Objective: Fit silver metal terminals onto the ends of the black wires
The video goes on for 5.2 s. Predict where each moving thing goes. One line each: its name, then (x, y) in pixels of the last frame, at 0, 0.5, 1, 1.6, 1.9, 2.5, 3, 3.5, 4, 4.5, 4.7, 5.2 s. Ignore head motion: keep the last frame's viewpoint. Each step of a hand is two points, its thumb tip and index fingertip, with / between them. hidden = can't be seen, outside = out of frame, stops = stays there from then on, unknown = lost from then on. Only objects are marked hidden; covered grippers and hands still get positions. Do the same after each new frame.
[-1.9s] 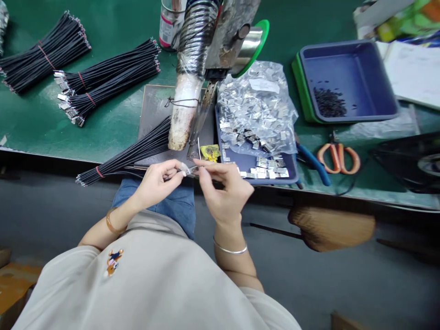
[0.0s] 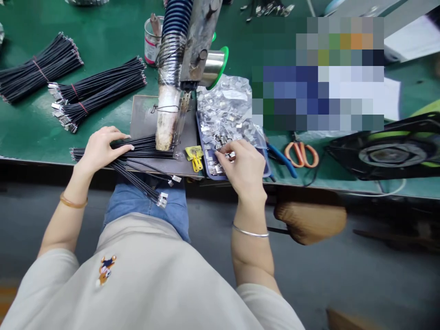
bundle of black wires with red band: (127, 149) (119, 156) stops
thin metal pick: hidden hidden (192, 146) (179, 153) (181, 153) (184, 147) (185, 146) (189, 142) (192, 136) (185, 149) (183, 149) hidden
silver metal terminal: (230, 156) (224, 153) (183, 165) (174, 167) (173, 166) (176, 165) (175, 161) (172, 167) (170, 168) (174, 170) (173, 168) (173, 159)
black wire: hidden hidden (161, 171) (159, 171) (159, 171) (157, 167) (158, 165) (157, 169) (154, 170) (158, 172) (158, 169) (158, 162)
left hand: (133, 145)/(128, 140) (160, 158)/(161, 160) (169, 172)/(173, 175) (171, 172)/(174, 174) (171, 171)/(172, 176) (174, 168)/(172, 170) (173, 164)/(174, 166) (171, 171)/(172, 173) (172, 171)/(170, 172) (172, 175)/(172, 179) (172, 172)/(171, 176) (173, 161)/(173, 166)
right hand: (219, 153)/(222, 158) (224, 154)/(226, 160) (186, 169)/(184, 173) (176, 171)/(174, 172) (176, 172)/(174, 177) (181, 172)/(178, 171) (177, 170)/(176, 173) (187, 167)/(187, 171) (179, 158)/(178, 164) (179, 166)/(183, 171) (180, 165)/(182, 170) (179, 165)/(178, 169)

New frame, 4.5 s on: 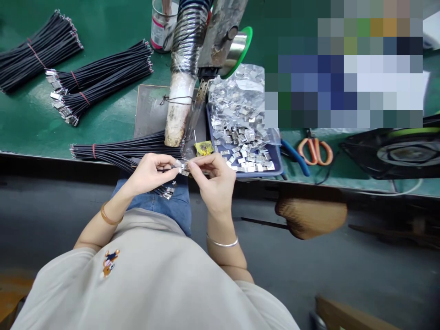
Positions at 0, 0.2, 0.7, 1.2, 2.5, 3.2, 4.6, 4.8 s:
thin metal pick: (195, 144) (194, 144) hidden hidden (200, 134) (191, 152) hidden hidden
silver metal terminal: (183, 167) (182, 165) (182, 155) (182, 156) (187, 169) (181, 171) (184, 159) (183, 158)
black wire: (165, 169) (165, 166) (165, 158) (166, 160) (170, 173) (164, 173) (167, 164) (167, 163)
left hand: (181, 172)/(180, 175) (180, 169)/(179, 173) (182, 157)/(181, 162) (181, 160)/(183, 162) (181, 170)/(185, 172) (176, 172)/(179, 177) (179, 160)/(181, 165) (179, 160)/(180, 165)
right hand: (189, 163)/(192, 168) (190, 162)/(191, 166) (188, 161)/(187, 165) (189, 161)/(188, 166) (193, 159)/(198, 167) (186, 169)/(184, 174) (187, 163)/(187, 170) (187, 162)/(187, 171)

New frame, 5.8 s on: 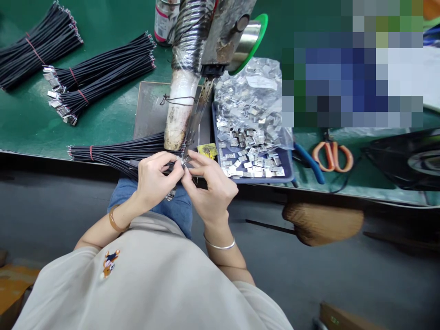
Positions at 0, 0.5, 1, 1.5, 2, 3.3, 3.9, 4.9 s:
thin metal pick: hidden (194, 147) (257, 158) hidden hidden hidden hidden (196, 149)
silver metal terminal: (184, 162) (183, 161) (171, 187) hidden hidden hidden hidden hidden
silver metal terminal: hidden hidden hidden hidden hidden (248, 155) (217, 159) (185, 167)
black wire: (167, 168) (165, 168) (153, 188) hidden hidden hidden hidden hidden
left hand: (177, 163)/(179, 169) (177, 163)/(180, 170) (169, 185)/(172, 187) (166, 170)/(164, 174) (168, 161)/(168, 165) (182, 174)/(181, 174) (180, 172)/(181, 173) (184, 171)/(181, 174)
right hand: (186, 168)/(184, 176) (188, 165)/(188, 171) (293, 183)/(306, 175) (231, 156)/(230, 160) (238, 153)/(234, 157) (251, 155)/(245, 161) (228, 166)/(224, 171) (190, 177)/(191, 179)

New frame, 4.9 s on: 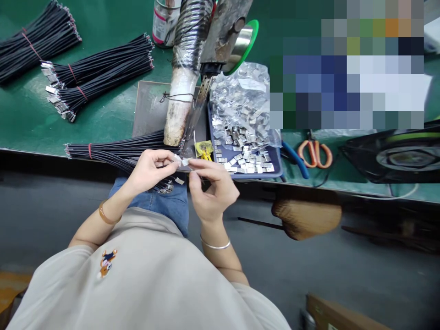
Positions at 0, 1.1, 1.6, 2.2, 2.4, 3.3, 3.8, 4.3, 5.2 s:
thin metal pick: (195, 145) (195, 143) hidden hidden hidden (198, 138) (194, 149) (204, 153) (194, 151)
black wire: (162, 163) (164, 159) (164, 161) (165, 160) (165, 160) (171, 173) (164, 170) stops
left hand: (184, 166)/(180, 169) (179, 158)/(181, 161) (181, 163)/(181, 165) (181, 159)/(181, 160) (181, 160)/(181, 162) (180, 170)/(186, 171) (177, 172)/(179, 176) (174, 171)/(179, 169) (177, 173)/(180, 176)
right hand: (190, 172)/(191, 173) (187, 165)/(185, 172) (187, 164)/(185, 166) (187, 162)/(185, 163) (187, 162)/(187, 166) (194, 161)/(197, 167) (190, 168)/(189, 171) (193, 171)/(193, 170) (187, 167)/(187, 174)

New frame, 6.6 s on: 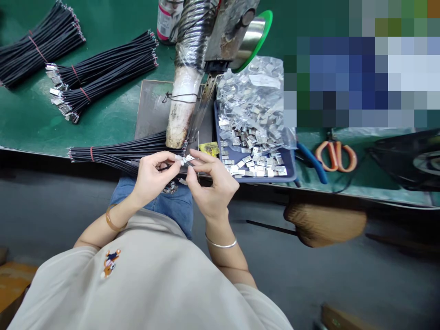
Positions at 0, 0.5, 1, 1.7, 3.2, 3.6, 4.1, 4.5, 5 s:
thin metal pick: (198, 141) hidden hidden hidden hidden hidden (201, 152) (200, 141) (200, 142)
silver metal terminal: (186, 159) (185, 159) (184, 174) hidden hidden hidden hidden hidden hidden
silver metal terminal: hidden hidden hidden (253, 153) (187, 164) (184, 166) (189, 168) (189, 161) (191, 156)
black wire: (166, 165) (165, 165) (166, 176) hidden hidden hidden hidden hidden hidden
black wire: hidden hidden hidden hidden (169, 173) (168, 171) (165, 168) (164, 165) (165, 163)
left hand: (183, 164)/(182, 166) (183, 163)/(182, 165) (181, 176)/(182, 179) (171, 156)/(171, 160) (182, 170)/(183, 173) (180, 171)/(182, 173) (180, 170)/(182, 172) (182, 165)/(183, 168) (180, 160)/(184, 162)
right hand: (190, 167)/(189, 174) (188, 164)/(187, 171) (255, 179)/(251, 179) (245, 150)/(249, 155) (188, 173)/(184, 174) (185, 173)/(184, 175) (191, 178)/(189, 177) (193, 171)/(193, 174) (190, 167)/(186, 171)

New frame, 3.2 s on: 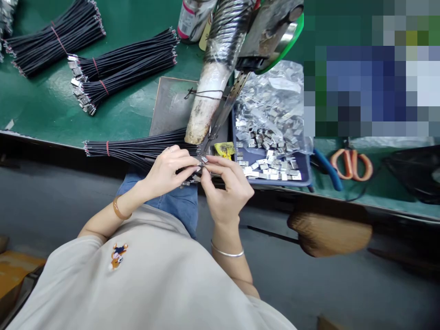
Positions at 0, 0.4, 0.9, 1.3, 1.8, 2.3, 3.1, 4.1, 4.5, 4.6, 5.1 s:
thin metal pick: hidden hidden (222, 148) (221, 137) (221, 138) hidden hidden (219, 141) (217, 146) (215, 150) (221, 150)
silver metal terminal: (204, 159) (200, 162) (208, 163) (207, 157) (209, 151) (210, 151) (202, 153) (208, 168) (205, 169) (205, 170) (203, 166)
black wire: (183, 169) (182, 167) (180, 163) (180, 160) (181, 158) (183, 157) (182, 157) (186, 171) (182, 169) stops
left hand: (198, 166)/(197, 169) (196, 167)/(197, 170) (197, 165)/(198, 168) (200, 160)/(200, 164) (198, 155)/(200, 158) (198, 157)/(202, 158) (198, 156)/(202, 156) (198, 167)/(204, 169) (196, 170)/(199, 174) (197, 171)/(200, 175) (198, 169)/(200, 171)
right hand: (205, 169)/(200, 170) (201, 168)/(199, 171) (209, 173)/(207, 172) (210, 167)/(210, 170) (208, 163)/(204, 166) (206, 163)/(203, 171) (206, 160)/(205, 162) (216, 158)/(219, 165) (212, 161)/(215, 168) (215, 160)/(217, 167) (219, 166)/(216, 169)

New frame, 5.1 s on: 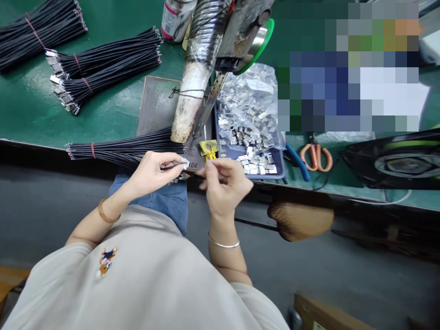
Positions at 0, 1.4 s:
thin metal pick: (206, 148) (201, 135)
silver metal terminal: (189, 165) (190, 151)
black wire: (168, 166) (170, 157)
left hand: (184, 167)/(187, 170) (187, 155)/(186, 159)
right hand: (204, 164)/(202, 167) (193, 158)/(193, 162)

